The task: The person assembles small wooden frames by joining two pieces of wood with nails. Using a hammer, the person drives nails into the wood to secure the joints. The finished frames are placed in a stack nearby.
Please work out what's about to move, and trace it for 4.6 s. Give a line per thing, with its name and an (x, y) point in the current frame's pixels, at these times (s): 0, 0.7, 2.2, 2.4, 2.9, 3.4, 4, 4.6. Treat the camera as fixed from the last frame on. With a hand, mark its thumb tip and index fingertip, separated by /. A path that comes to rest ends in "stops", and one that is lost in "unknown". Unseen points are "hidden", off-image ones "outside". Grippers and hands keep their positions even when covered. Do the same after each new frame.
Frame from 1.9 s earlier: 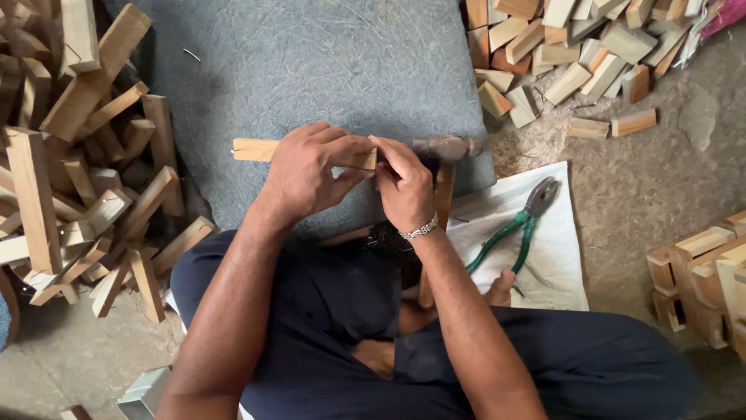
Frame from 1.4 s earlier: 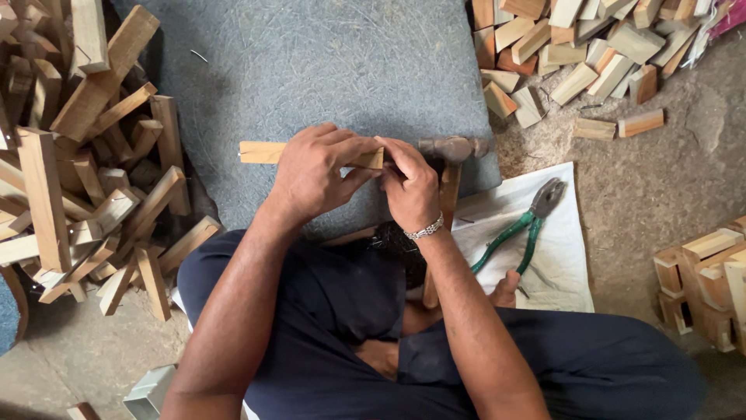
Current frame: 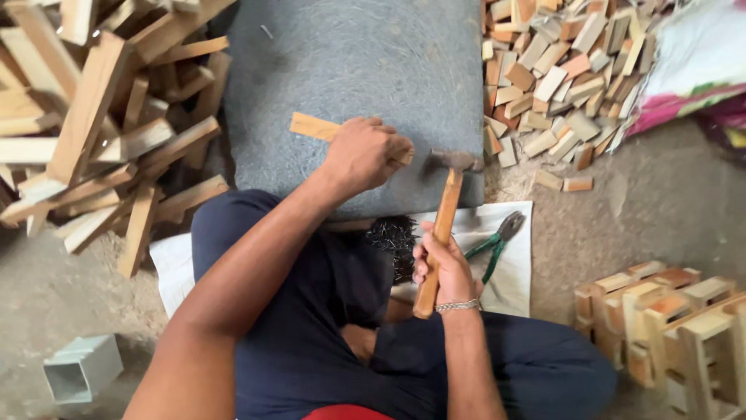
hammer with wooden handle: (445, 222) (490, 204) (450, 225) stops
long tan wooden slat: (350, 138) (357, 138) (420, 155) (433, 163) (392, 127) (386, 121) (374, 127) (370, 133)
small orange-brown wooden block: hidden hidden hidden hidden hidden (542, 122) (422, 171) (431, 161)
left hand: (398, 160)/(401, 153) (406, 154)/(407, 148) (411, 120)/(390, 93) (416, 171)/(394, 93) (417, 142)/(414, 107) (411, 132)/(407, 100) (398, 142)/(393, 125) (387, 143)/(393, 132)
right hand: (425, 239)/(421, 229) (453, 252)/(467, 242) (445, 198)/(456, 177) (473, 196)/(470, 178) (524, 97)/(527, 64) (538, 141)/(554, 141) (427, 174)/(434, 160) (418, 156)/(429, 134)

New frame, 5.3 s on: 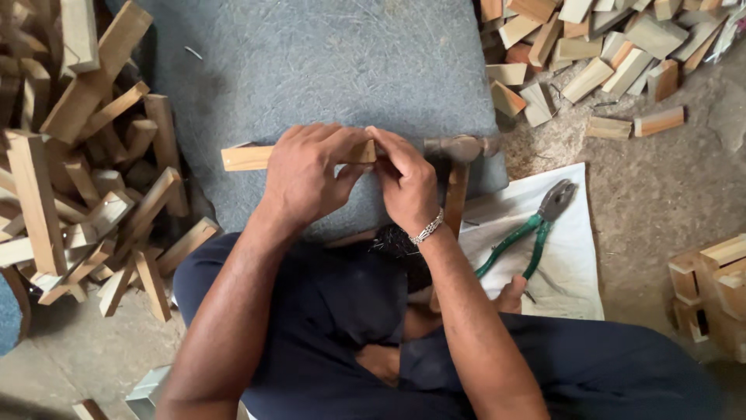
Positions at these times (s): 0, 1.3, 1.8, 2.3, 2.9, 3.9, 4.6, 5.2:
hammer with wooden handle: (455, 210) (455, 210) (469, 207) (473, 191) (496, 189) (483, 190) (480, 181) (443, 226)
long tan wooden slat: (298, 155) (275, 168) (277, 172) (285, 166) (268, 162) (324, 149) (318, 169) (318, 169)
small pale wooden block: (242, 146) hidden hidden hidden hidden (402, 134) (384, 151) (384, 151)
small orange-brown wooden block: (375, 163) hidden hidden hidden hidden hidden (237, 196) (237, 196)
long tan wooden slat: (113, 110) (113, 110) (113, 110) (113, 110) (113, 110) (113, 110) (71, 128) (165, 356)
left hand: (362, 167)/(363, 141) (361, 155)/(364, 134) (370, 148)/(366, 145) (384, 144)/(349, 75) (371, 133)/(310, 53) (306, 122)/(307, 115) (94, 124)/(95, 120) (150, 390)/(125, 390)
right hand: (379, 162)/(373, 127) (450, 205)/(480, 189) (439, 239)/(449, 232) (441, 250)/(456, 223) (446, 242)/(462, 232) (443, 209)/(452, 212) (444, 202)/(460, 198) (402, 259)/(431, 229)

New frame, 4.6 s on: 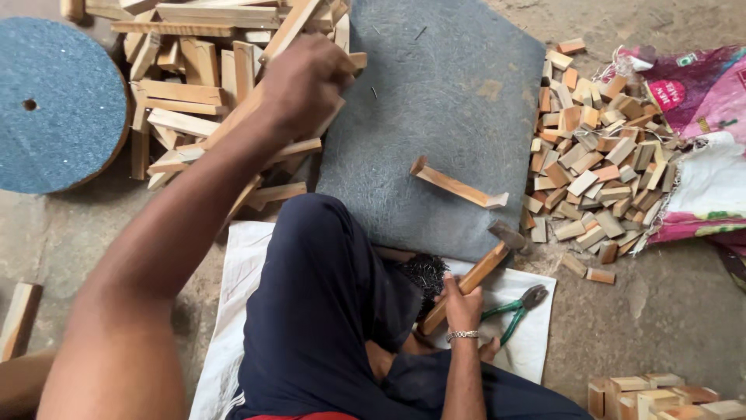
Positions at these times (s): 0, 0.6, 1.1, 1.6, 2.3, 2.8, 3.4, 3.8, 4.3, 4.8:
long tan wooden slat: (455, 187) (455, 187) (455, 187) (455, 187) (454, 170) (446, 173) (448, 175) hidden hidden hidden
small pale wooden block: (498, 201) (498, 201) (498, 201) (498, 201) (504, 185) (491, 197) (476, 184) (482, 197) (487, 212) (475, 210)
small orange-brown wooden block: (418, 166) (418, 166) (418, 166) (418, 166) (428, 132) (414, 147) (418, 143) (421, 140) hidden hidden
long tan wooden slat: (321, 64) (322, 224) (409, 265) (404, 237) (388, 126) (390, 129) (429, 169) (453, 172) (451, 170) (444, 169)
left hand: (339, 73)/(341, 72) (282, 243)/(267, 230) (386, 249)/(381, 214) (402, 219)/(404, 219) (400, 103)/(394, 90) (389, 96)/(398, 94) (426, 158)/(415, 152) (476, 209)/(488, 189) (475, 194)/(487, 187) (480, 211)/(491, 191)
right hand: (447, 277)/(456, 283) (444, 282)/(485, 267) (452, 303)/(458, 284) (411, 308)/(429, 289) (492, 200)/(510, 164) (476, 206)/(489, 185) (454, 216)/(467, 205) (490, 202)/(498, 193) (477, 207)/(492, 189) (471, 213)/(487, 193)

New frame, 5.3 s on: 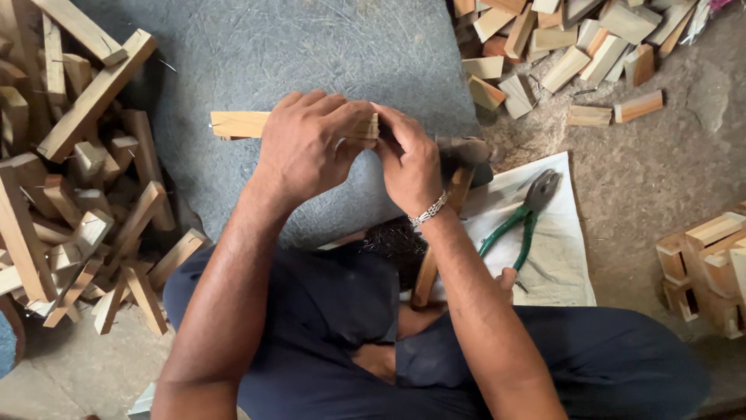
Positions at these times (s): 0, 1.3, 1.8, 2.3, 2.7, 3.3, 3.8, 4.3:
hammer with wooden handle: (446, 218) outside (472, 217) (441, 192) (449, 188) stops
long tan wooden slat: (291, 134) (301, 131) (302, 142) (316, 135) (309, 132) (310, 143) (310, 152) hidden
long tan wooden slat: (294, 125) (297, 118) (301, 131) (306, 116) (305, 123) (345, 119) (318, 129) (327, 118)
left hand: (365, 142)/(366, 113) (360, 122)/(308, 28) (365, 137)/(322, 48) (261, 97)/(229, 75) (275, 130)/(215, 114) (364, 110)/(357, 114) (356, 102)/(351, 107) (354, 103)/(349, 96)
right hand: (378, 140)/(377, 105) (470, 365)/(500, 369) (427, 253)/(447, 227) (427, 208)/(444, 183) (362, 142)/(373, 108) (438, 178)/(467, 155) (369, 112)/(373, 86) (377, 114)/(366, 75)

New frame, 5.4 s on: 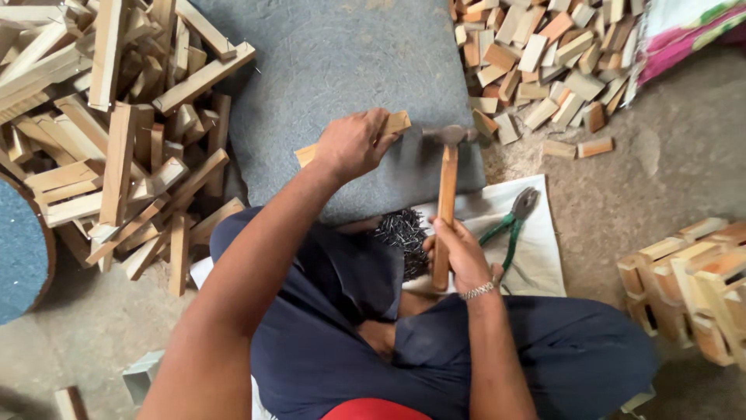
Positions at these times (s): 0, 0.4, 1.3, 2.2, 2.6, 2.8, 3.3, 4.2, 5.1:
hammer with wooden handle: (445, 202) (586, 144) (468, 188) (460, 211) (456, 207) (456, 207) (456, 207) (456, 207) (440, 231)
long tan wooden slat: hidden hidden hidden (380, 186) (470, 248) (586, 408) outside outside hidden
small pale wooden block: hidden hidden hidden (320, 160) (380, 196) (498, 354) (613, 385) outside hidden
small orange-brown wooden block: hidden hidden hidden (430, 244) (503, 321) (524, 350) (743, 367) outside hidden
long tan wooden slat: (353, 140) (348, 134) (346, 140) (343, 236) (403, 287) (479, 400) outside outside hidden
long light wooden slat: (204, 78) (204, 78) (204, 78) (204, 78) (204, 78) (204, 78) hidden hidden (209, 111)
left hand: (394, 139)/(380, 127) (398, 133)/(385, 123) (396, 134)/(382, 122) (403, 241)/(403, 222) (432, 343)/(439, 326) (441, 279)/(449, 250) (635, 333)/(642, 328) (410, 236)/(412, 226) (225, 115)/(212, 89)
right hand: (435, 223)/(430, 222) (501, 240)/(505, 223) (448, 230)/(464, 221) (442, 219)/(446, 225) (450, 276)/(498, 253) (445, 340)/(492, 321) outside outside (423, 265)/(452, 233)

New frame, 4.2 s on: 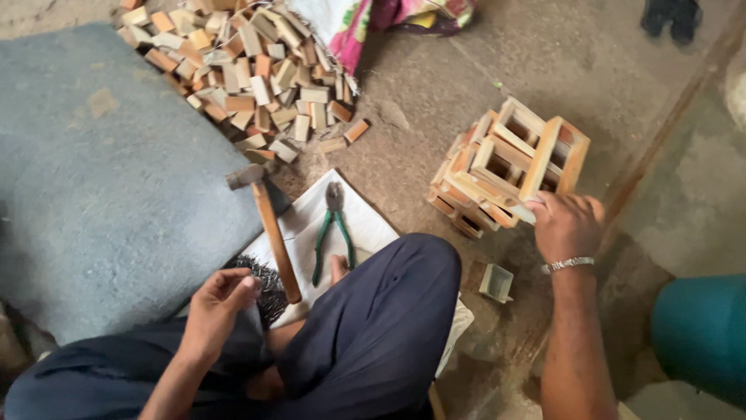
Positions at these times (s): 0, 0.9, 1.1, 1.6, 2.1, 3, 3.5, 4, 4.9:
hammer with wooden handle: (272, 231) (280, 260) (280, 256) (279, 250) (287, 256) stops
long tan wooden slat: (571, 167) hidden hidden hidden hidden (381, 213) hidden hidden hidden
small orange-brown wooden block: (571, 132) hidden hidden hidden hidden (368, 177) hidden hidden hidden
long tan wooden slat: (541, 160) hidden hidden hidden hidden (368, 199) hidden hidden hidden
long light wooden slat: hidden outside outside outside (64, 274) (57, 290) (86, 284) (74, 275) (83, 280)
small brown wooden block: hidden hidden hidden hidden (233, 129) (229, 229) (232, 245) (225, 242) (220, 248)
left hand: (250, 281)/(251, 273) outside (43, 292)/(41, 280) (56, 265)/(98, 242) (165, 264)/(155, 256) (159, 254)/(150, 231) (188, 252)/(175, 239) (185, 256)/(177, 239) (189, 263)/(183, 240)
right hand: (536, 204)/(542, 202) (290, 296)/(292, 254) (292, 296)/(290, 254) (286, 292)/(284, 251) (247, 137)/(235, 124) (236, 243)/(232, 217) (233, 254)/(225, 231) (227, 252)/(221, 229) (216, 254)/(208, 231)

